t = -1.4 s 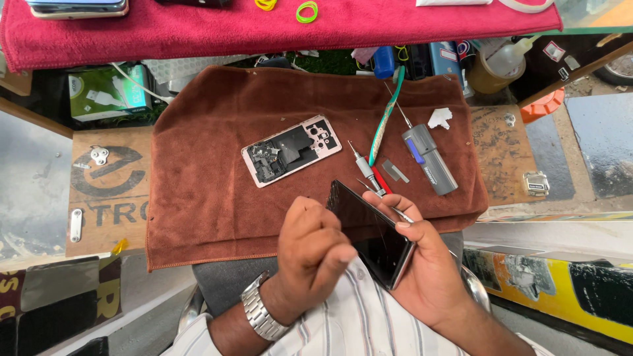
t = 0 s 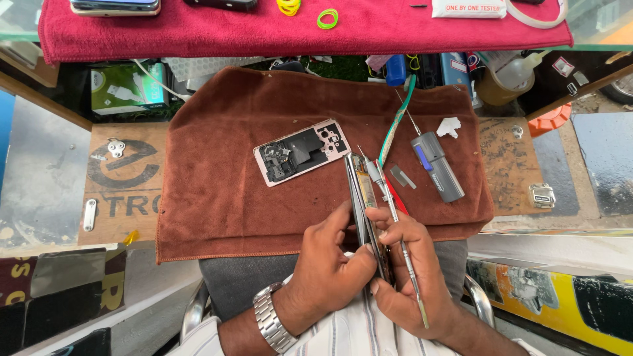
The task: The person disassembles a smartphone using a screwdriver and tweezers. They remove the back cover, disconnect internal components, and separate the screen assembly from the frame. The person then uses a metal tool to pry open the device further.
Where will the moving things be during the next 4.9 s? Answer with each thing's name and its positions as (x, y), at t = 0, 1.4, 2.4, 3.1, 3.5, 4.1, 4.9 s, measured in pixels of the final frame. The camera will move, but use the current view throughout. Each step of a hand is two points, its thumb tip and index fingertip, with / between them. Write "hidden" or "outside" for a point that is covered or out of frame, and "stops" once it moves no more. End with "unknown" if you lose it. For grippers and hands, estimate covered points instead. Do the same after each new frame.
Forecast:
smartphone with cracked screen: (368, 218) (361, 226) (365, 243) stops
metal pry tool: (403, 243) (406, 253) (515, 279) (508, 281) (508, 278) (508, 284) (478, 308)
left hand: (365, 248)/(372, 217) (344, 214)/(360, 167) (343, 271)/(382, 196) (344, 275)/(383, 206) (345, 273)/(383, 207) (345, 273)/(382, 209) (347, 276)/(380, 214)
right hand: (378, 286)/(386, 237) (379, 292)/(389, 251) (502, 283)/(474, 267) (458, 282)/(459, 261) (453, 274)/(450, 257) (473, 283)/(470, 265) (431, 287)/(434, 274)

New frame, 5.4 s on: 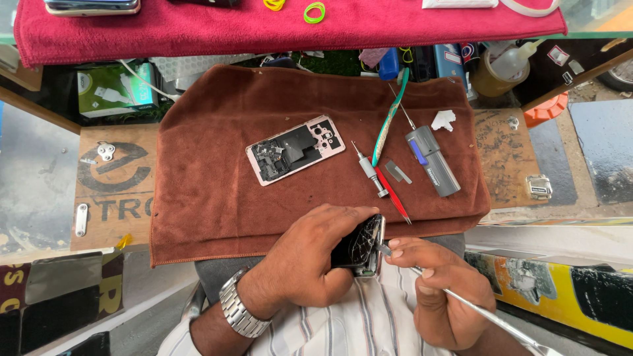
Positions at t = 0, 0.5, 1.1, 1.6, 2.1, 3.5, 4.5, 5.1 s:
smartphone with cracked screen: (358, 245) (360, 248) (362, 254) (356, 259) (346, 232) (335, 204) (345, 200) (349, 198)
metal pry tool: (471, 305) (507, 283) (488, 273) (465, 227) (487, 213) (399, 261) (398, 250) (407, 252)
left hand: (338, 273)/(372, 209) (339, 278)/(374, 214) (345, 284)/(376, 216) (342, 281)/(374, 225) (338, 257)/(362, 198) (318, 192)/(331, 156) (336, 201)/(336, 191) (334, 200)/(336, 182)
right hand: (422, 284)/(430, 272) (461, 270)/(461, 257) (430, 258)/(430, 244) (420, 232)/(421, 219) (472, 220)/(460, 218) (361, 229)/(358, 214) (368, 223)/(362, 207) (376, 218)/(370, 202)

